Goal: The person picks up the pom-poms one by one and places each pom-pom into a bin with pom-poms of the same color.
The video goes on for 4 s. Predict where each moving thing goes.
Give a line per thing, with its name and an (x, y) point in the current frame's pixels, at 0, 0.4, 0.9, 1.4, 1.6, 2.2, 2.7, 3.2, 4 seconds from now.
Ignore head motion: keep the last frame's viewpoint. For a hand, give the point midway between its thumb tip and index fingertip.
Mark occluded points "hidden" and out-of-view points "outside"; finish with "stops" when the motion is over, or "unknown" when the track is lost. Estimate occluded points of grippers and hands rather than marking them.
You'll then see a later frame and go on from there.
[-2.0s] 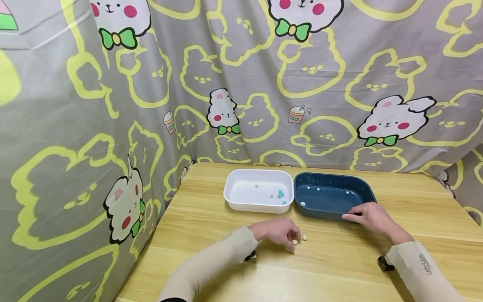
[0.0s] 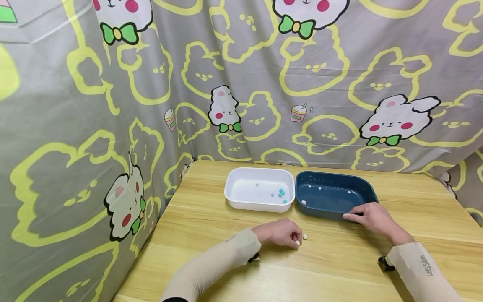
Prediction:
white pom-pom: (297, 242) (300, 238) (304, 228) (305, 222) (306, 219) (308, 216) (311, 212) (314, 213) (317, 206)
left hand: (299, 249) (303, 245) (307, 233) (308, 227) (309, 224) (310, 221) (314, 218) (317, 218) (322, 211)

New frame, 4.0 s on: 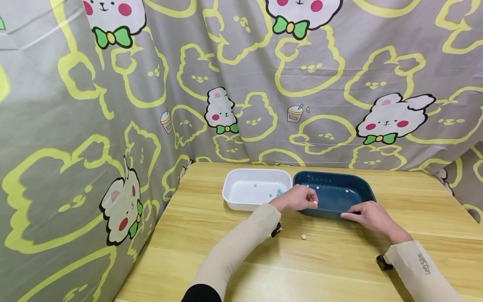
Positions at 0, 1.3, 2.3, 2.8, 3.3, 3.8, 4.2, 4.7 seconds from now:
left hand: (319, 208) (324, 196) (308, 240) (308, 244) (309, 244) (314, 240) stops

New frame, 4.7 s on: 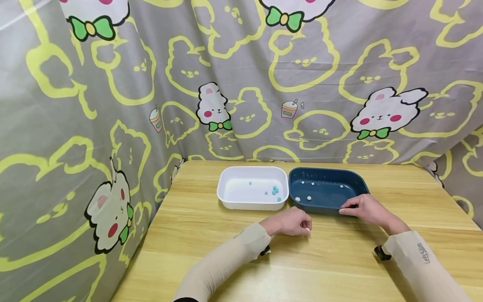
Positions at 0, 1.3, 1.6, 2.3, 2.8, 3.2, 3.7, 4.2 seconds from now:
white pom-pom: (308, 230) (311, 223) (311, 222) (311, 219) (312, 212) (310, 202) (315, 199) (319, 195)
left hand: (311, 236) (314, 228) (315, 226) (314, 224) (316, 216) (314, 207) (319, 203) (324, 199)

